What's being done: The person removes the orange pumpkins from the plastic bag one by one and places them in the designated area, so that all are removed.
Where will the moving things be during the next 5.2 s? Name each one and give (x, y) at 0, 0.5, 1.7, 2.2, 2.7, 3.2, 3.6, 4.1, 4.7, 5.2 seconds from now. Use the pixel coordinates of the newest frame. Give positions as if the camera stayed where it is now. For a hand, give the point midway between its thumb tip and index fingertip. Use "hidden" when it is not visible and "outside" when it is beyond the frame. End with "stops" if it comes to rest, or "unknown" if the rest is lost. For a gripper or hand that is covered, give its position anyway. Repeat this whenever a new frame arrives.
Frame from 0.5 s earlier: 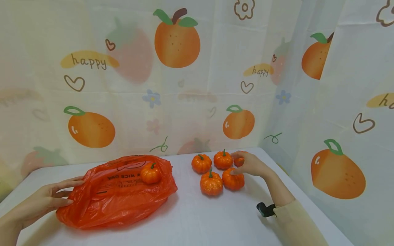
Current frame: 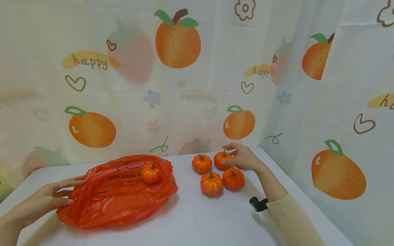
right hand: (218, 155) (206, 150) (154, 158) (139, 165) (138, 166) (141, 165) (142, 167) (142, 171) (144, 174) (144, 174)

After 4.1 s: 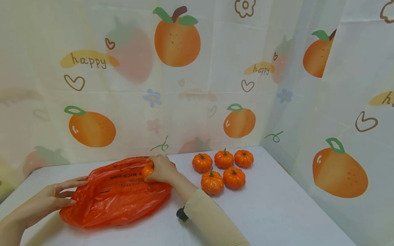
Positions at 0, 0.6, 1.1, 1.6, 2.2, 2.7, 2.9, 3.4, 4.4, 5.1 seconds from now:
small orange pumpkin: (151, 172) (150, 173) (149, 174) (147, 173) (147, 167) (150, 160) (153, 157) (163, 153) (180, 152) (187, 152)
right hand: (143, 170) (144, 174) (144, 174) (143, 173) (142, 167) (145, 160) (148, 157) (158, 153) (175, 152) (182, 152)

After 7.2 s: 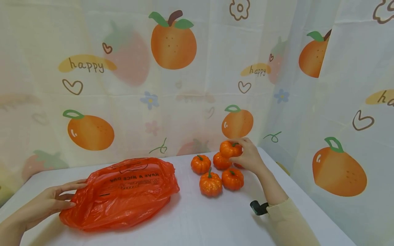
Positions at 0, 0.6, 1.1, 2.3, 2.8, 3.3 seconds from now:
small orange pumpkin: (231, 150) (245, 157) (252, 162) (253, 175) stops
right hand: (225, 149) (240, 156) (247, 162) (250, 174) (250, 175) unknown

